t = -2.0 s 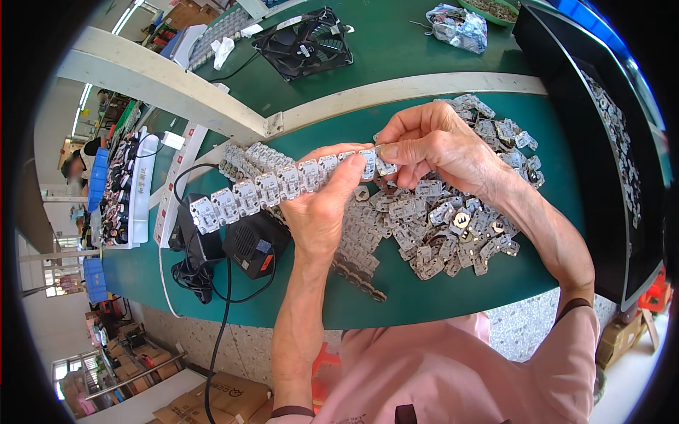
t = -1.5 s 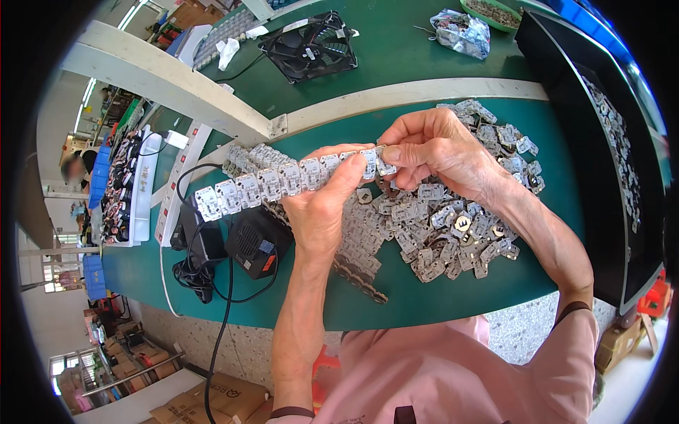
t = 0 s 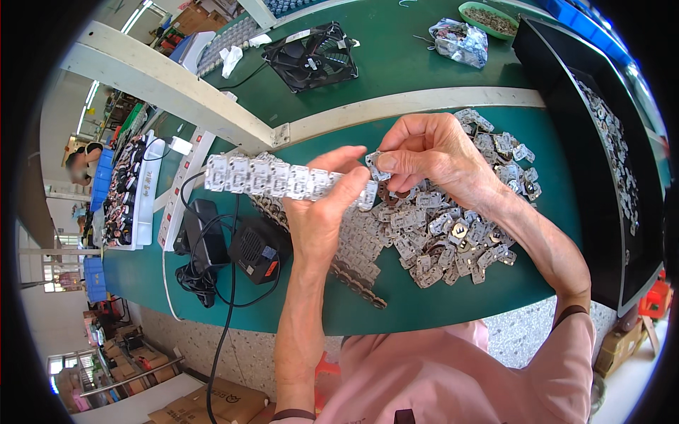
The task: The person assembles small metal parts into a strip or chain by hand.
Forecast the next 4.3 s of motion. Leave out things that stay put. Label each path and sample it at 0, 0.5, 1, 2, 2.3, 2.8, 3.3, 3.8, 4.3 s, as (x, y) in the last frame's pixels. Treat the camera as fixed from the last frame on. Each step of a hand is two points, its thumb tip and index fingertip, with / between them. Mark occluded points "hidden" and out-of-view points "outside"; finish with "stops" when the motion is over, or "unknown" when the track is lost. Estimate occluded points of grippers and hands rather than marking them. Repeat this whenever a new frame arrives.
strip of white circuit boards: (295, 181) (286, 178) (296, 179) (294, 182) (297, 182) (299, 177) (310, 178) (310, 179) (300, 179)
silver coin cell battery: hidden (396, 134) (387, 145) hidden hidden hidden hidden hidden hidden
small white circuit board: (378, 166) (366, 173) hidden hidden hidden hidden hidden hidden hidden
small white circuit board: (367, 195) (360, 202) (364, 175) (367, 181) (369, 179) (375, 169) (378, 175) (375, 173) (381, 168)
left hand: (360, 171)/(355, 159) (359, 171)/(357, 169) (354, 161)/(353, 155) (345, 163)/(348, 159) (347, 162)/(350, 158) (338, 159)/(344, 152) (335, 163)/(349, 158) (326, 164)/(345, 159) (343, 164)/(350, 153)
right hand: (381, 159)/(384, 158) (396, 133)/(396, 143) (390, 140)/(390, 142) (377, 175)/(380, 174) (375, 175)/(376, 172) (378, 162)/(378, 163) (379, 166)/(377, 167) (378, 161)/(374, 165) (382, 159)/(382, 163)

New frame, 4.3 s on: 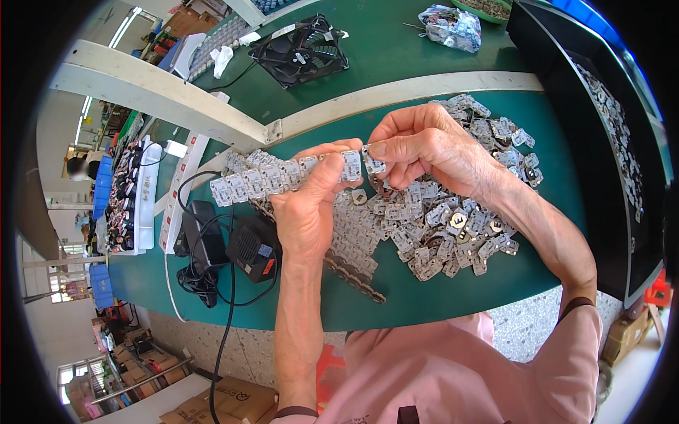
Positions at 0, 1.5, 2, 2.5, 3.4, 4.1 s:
strip of white circuit boards: (292, 175) (292, 175) (284, 180) (301, 172) (272, 179) (293, 173)
small white circuit board: (373, 159) (379, 159) (374, 160) (367, 164) (334, 160) hidden
small white circuit board: (352, 165) (359, 165) (353, 177) (360, 199) (336, 201) (360, 171)
left hand: (334, 157)/(341, 146) (343, 156)/(348, 150) (337, 158)/(344, 159) (363, 166)/(358, 163) (324, 164)/(319, 150) (343, 154)/(339, 148)
right hand: (374, 150)/(375, 154) (374, 152)/(376, 152) (372, 153)/(375, 151) (369, 157)/(375, 158) (385, 132)/(382, 140) (379, 135)/(373, 131)

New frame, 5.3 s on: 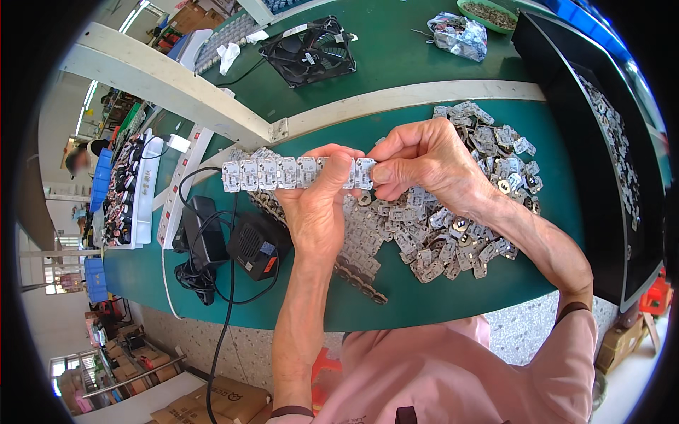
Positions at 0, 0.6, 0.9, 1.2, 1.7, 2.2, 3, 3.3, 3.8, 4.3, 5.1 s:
strip of white circuit boards: (298, 173) (305, 163) (308, 170) (314, 168) (311, 172) (311, 176) (305, 172) (308, 172) (292, 174) (315, 168) (299, 168)
small white circuit board: (365, 174) (374, 159) (376, 160) (376, 159) (382, 159) (384, 162) (380, 159) (383, 160) (377, 158) (373, 167) hidden
small white circuit board: hidden (356, 160) (358, 163) (359, 163) (363, 163) (366, 165) (360, 159) (365, 162) (349, 173) (365, 194) (356, 168)
left hand: (343, 154)/(343, 151) (335, 149)/(339, 142) (336, 154)/(336, 143) (335, 156)/(344, 145) (347, 157)/(351, 147) (355, 160)/(354, 147) (347, 153)/(349, 146) (351, 155)/(353, 148) (334, 158)/(335, 151) (364, 168)/(362, 163) (348, 155)/(350, 153)
right hand: (375, 171)/(372, 167) (381, 155)/(379, 156) (378, 150)/(378, 154) (378, 148)/(376, 154) (380, 148)/(381, 152) (383, 153)/(381, 158) (384, 152)/(381, 153) (385, 154)/(383, 153) (380, 153)/(379, 151) (378, 160)/(379, 159) (387, 137)/(382, 135)

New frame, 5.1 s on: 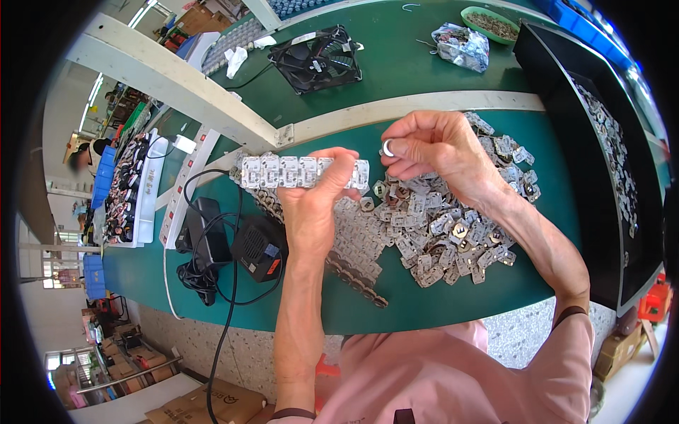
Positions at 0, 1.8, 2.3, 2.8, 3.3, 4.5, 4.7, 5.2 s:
strip of white circuit boards: (306, 173) (325, 171) (324, 171) (327, 172) (327, 175) (309, 179) (318, 176) (330, 180)
small white circuit board: (361, 175) (382, 166) (383, 163) (387, 165) (390, 168) (378, 172) (380, 165) (376, 174)
small white circuit board: hidden (364, 167) (365, 166) (369, 169) (372, 170) (356, 184) (363, 197) (369, 203)
left hand: (354, 162)/(355, 160) (341, 159)/(343, 147) (340, 155)/(347, 147) (351, 160)/(355, 151) (357, 164)/(356, 153) (336, 162)/(341, 163) (355, 166)/(353, 161) (369, 172)/(364, 168)
right hand: (391, 145)/(386, 144) (385, 162)/(382, 163) (385, 157)/(383, 158) (389, 158)/(385, 160) (388, 163)/(386, 164) (382, 167)/(381, 164) (384, 159)/(385, 158) (381, 164)/(383, 169)

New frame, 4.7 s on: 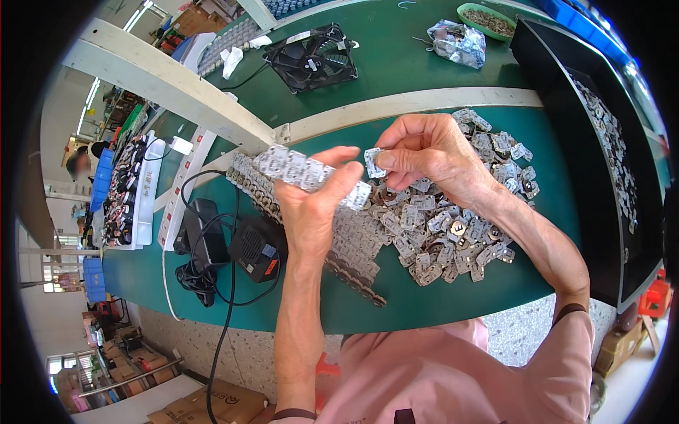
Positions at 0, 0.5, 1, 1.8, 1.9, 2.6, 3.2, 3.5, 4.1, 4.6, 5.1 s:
strip of white circuit boards: (313, 176) (325, 180) (297, 180) (334, 178) (334, 177) (343, 178) (350, 174) (352, 173) (345, 173) (344, 173) (335, 169)
silver coin cell battery: hidden hidden (386, 145) (398, 181) (398, 184) hidden hidden hidden hidden hidden hidden
small white circuit board: (375, 163) (371, 172) (341, 167) hidden hidden hidden hidden hidden hidden hidden hidden
small white circuit board: (359, 196) (364, 202) (341, 199) (379, 192) (380, 191) (388, 191) (398, 182) (400, 179) stops
left hand: (350, 165)/(348, 160) (364, 171)/(359, 166) (340, 165)/(335, 159) (369, 167)/(368, 162) (367, 166)/(367, 161) (375, 169)/(378, 170) (365, 170)/(371, 162) (365, 167)/(373, 161) (362, 168)/(363, 155) (369, 172)/(369, 159) (363, 167)/(364, 158)
right hand: (379, 158)/(380, 156) (375, 162)/(378, 167) (390, 135)/(388, 142) (404, 181)/(400, 172) (403, 184)/(399, 176) (399, 192)/(399, 187) (408, 180)/(405, 176) (407, 174)/(401, 170) (396, 167)/(396, 167) (395, 169)/(394, 166) (405, 175)/(399, 166)

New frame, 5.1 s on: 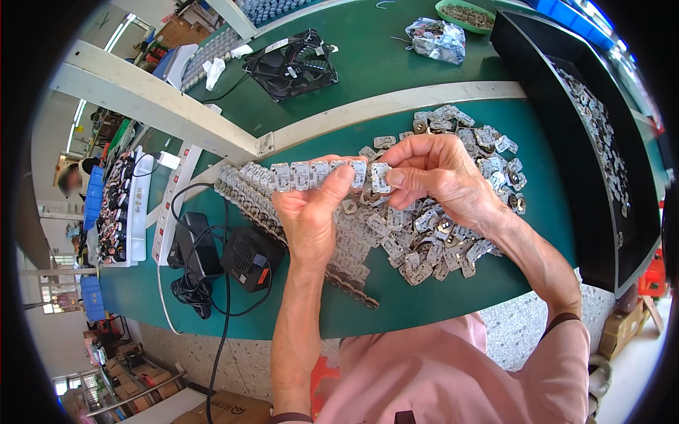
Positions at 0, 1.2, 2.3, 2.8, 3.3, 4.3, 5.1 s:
strip of white circuit boards: (319, 175) (342, 193) (337, 182) (343, 183) (345, 187) (354, 187) (357, 193)
small white circuit board: (358, 174) (371, 217) (375, 184) (381, 187) (385, 189) (394, 182) (397, 191)
left hand: (347, 172)/(347, 162) (373, 186)/(368, 179) (352, 172)/(356, 164) (355, 178)/(357, 166) (361, 179)/(361, 168) (357, 182)/(364, 171) (369, 186)/(372, 176)
right hand: (389, 177)/(383, 168) (393, 183)/(389, 172) (400, 171)/(395, 167) (395, 187)/(390, 179) (393, 190)/(389, 180) (398, 172)/(391, 172) (397, 182)/(396, 181)

